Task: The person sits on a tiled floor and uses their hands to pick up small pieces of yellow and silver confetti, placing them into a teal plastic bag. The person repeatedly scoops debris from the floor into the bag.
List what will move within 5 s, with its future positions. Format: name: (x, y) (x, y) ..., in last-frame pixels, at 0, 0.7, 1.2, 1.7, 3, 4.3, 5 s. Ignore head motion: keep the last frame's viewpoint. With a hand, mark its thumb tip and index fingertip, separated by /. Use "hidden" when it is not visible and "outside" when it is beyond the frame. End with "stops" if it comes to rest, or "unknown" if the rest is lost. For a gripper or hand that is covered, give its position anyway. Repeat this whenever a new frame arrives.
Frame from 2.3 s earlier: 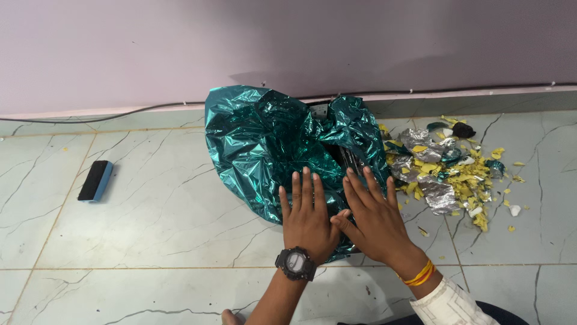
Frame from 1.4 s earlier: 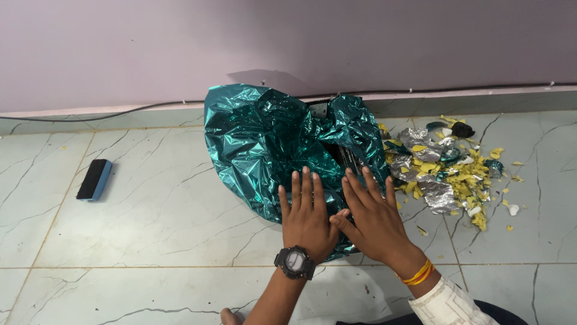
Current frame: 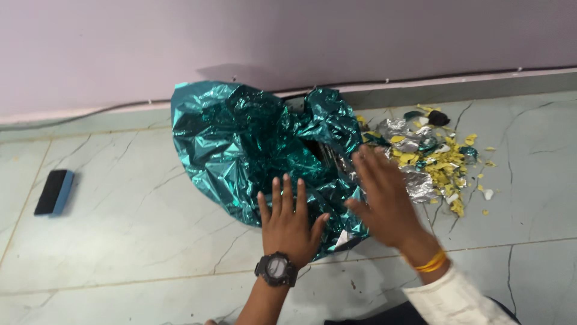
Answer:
small yellow scrap: hidden hidden (379, 188) (343, 175) (288, 183) stops
thin yellow scrap: hidden hidden hidden hidden hidden (374, 154) (311, 177)
left hand: (325, 214)/(298, 181) (311, 220)/(298, 186) (310, 222)/(302, 187) (298, 218)/(305, 187) (301, 213)/(312, 196) (294, 213)/(305, 198) (296, 210)/(305, 197)
right hand: (345, 202)/(359, 155) (374, 198)/(377, 197) (380, 187)/(380, 186) (346, 173)/(343, 164) (333, 181)/(324, 161) (382, 153)/(382, 150) (379, 161)/(381, 154)

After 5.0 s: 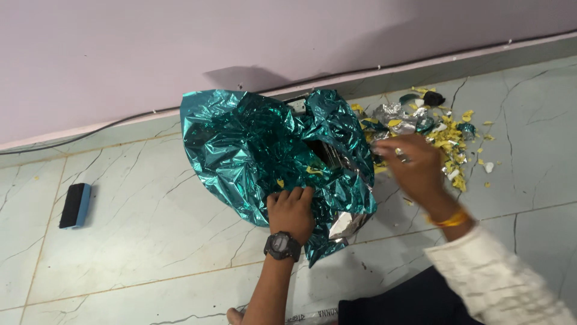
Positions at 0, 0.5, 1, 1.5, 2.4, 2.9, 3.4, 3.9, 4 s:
silver and teal foil piece: (417, 166) (414, 164) (407, 166) (400, 131) (304, 165) stops
right hand: (380, 150)/(381, 144) (412, 168)/(421, 153) (420, 168)/(426, 158) (415, 134)/(409, 131) (377, 153)/(374, 137) (406, 163)/(402, 155) (407, 156)/(405, 148) (403, 153)/(401, 149) (403, 152)/(402, 150)

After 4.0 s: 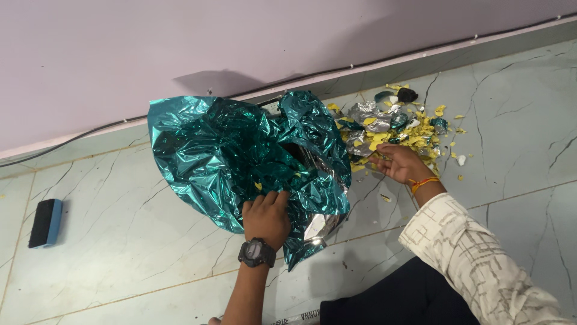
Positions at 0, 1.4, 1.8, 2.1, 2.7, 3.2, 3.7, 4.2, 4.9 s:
oval yellow scrap: hidden (353, 140) (300, 175) (295, 172) (295, 172) (295, 172) (295, 172) (295, 172) hidden
large silver foil piece: (364, 144) (364, 144) (364, 144) (364, 144) (364, 144) (381, 116) (390, 106) (307, 147) (277, 168)
right hand: (381, 148)/(379, 146) (353, 144)/(354, 139) (323, 181)/(316, 152) (368, 146)/(368, 135) (373, 161)/(373, 158) (380, 135)/(389, 120) (386, 128)/(392, 111) (330, 186)/(310, 174) (315, 190)/(310, 170)

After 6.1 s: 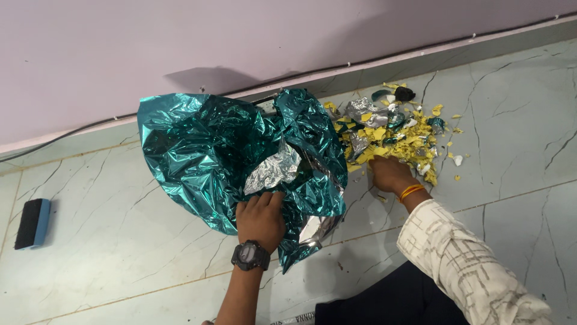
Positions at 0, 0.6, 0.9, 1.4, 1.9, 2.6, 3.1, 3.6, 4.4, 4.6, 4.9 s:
yellow scrap: (372, 158) (359, 129) (309, 150) hidden hidden hidden hidden hidden hidden hidden hidden
large yellow scrap: hidden hidden hidden hidden hidden (376, 158) (382, 142) (356, 133) hidden hidden hidden
right hand: (378, 177)/(370, 165) (369, 149)/(361, 133) (319, 180)/(315, 156) (325, 171)/(321, 153) (379, 152)/(381, 143) (376, 171)/(377, 164) (386, 144)/(386, 144) (369, 138)/(367, 137) (363, 150)/(363, 139) (394, 156)/(397, 144) (392, 173)/(397, 169)

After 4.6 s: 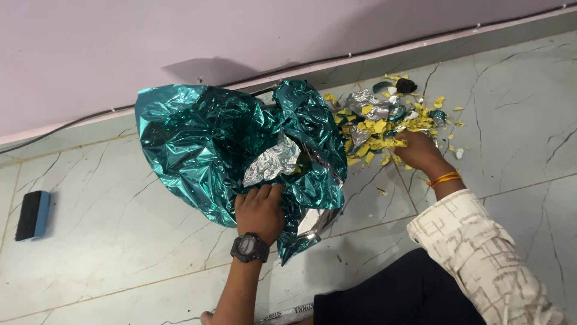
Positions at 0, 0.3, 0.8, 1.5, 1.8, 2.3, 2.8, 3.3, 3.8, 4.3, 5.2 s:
large silver foil piece: (272, 161) (272, 161) (272, 161) (272, 161) (272, 161) (272, 161) (265, 162) (271, 178) (277, 167) stops
yellow scrap: hidden (388, 162) (385, 156) (359, 134) (302, 163) hidden hidden hidden hidden hidden hidden
small crumpled silver foil: hidden hidden hidden (422, 160) (422, 160) (422, 160) (422, 160) (422, 160) (423, 154) (425, 150) (399, 154)
right hand: (394, 149)/(397, 137) (392, 167)/(397, 162) (384, 164)/(387, 159) (361, 132)/(361, 130) (338, 150)/(323, 136) (392, 137)/(395, 130) (299, 166)/(288, 170) (276, 187)/(273, 187) (364, 153)/(362, 150) (417, 159)/(433, 147) (400, 162)/(410, 158)

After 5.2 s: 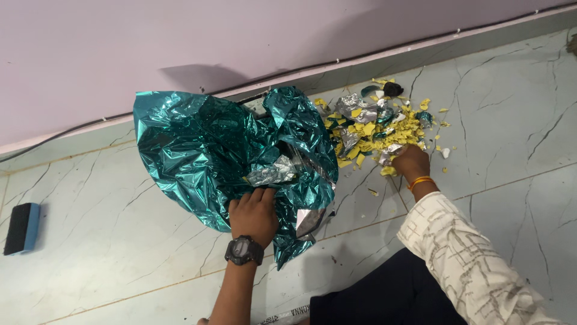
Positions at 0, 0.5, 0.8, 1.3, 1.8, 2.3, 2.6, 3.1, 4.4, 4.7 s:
broad yellow scrap: hidden hidden hidden (388, 143) (388, 138) (392, 130) (379, 124) (298, 181) (295, 179) (262, 185)
right hand: (391, 163)/(401, 159) (388, 172)/(396, 165) (393, 158)/(396, 159) (385, 149)/(385, 143) (384, 140)/(383, 138) (391, 133)/(396, 139) (375, 126)/(381, 129) (313, 163)/(308, 129) (304, 182)/(304, 177) (312, 176)/(307, 152)

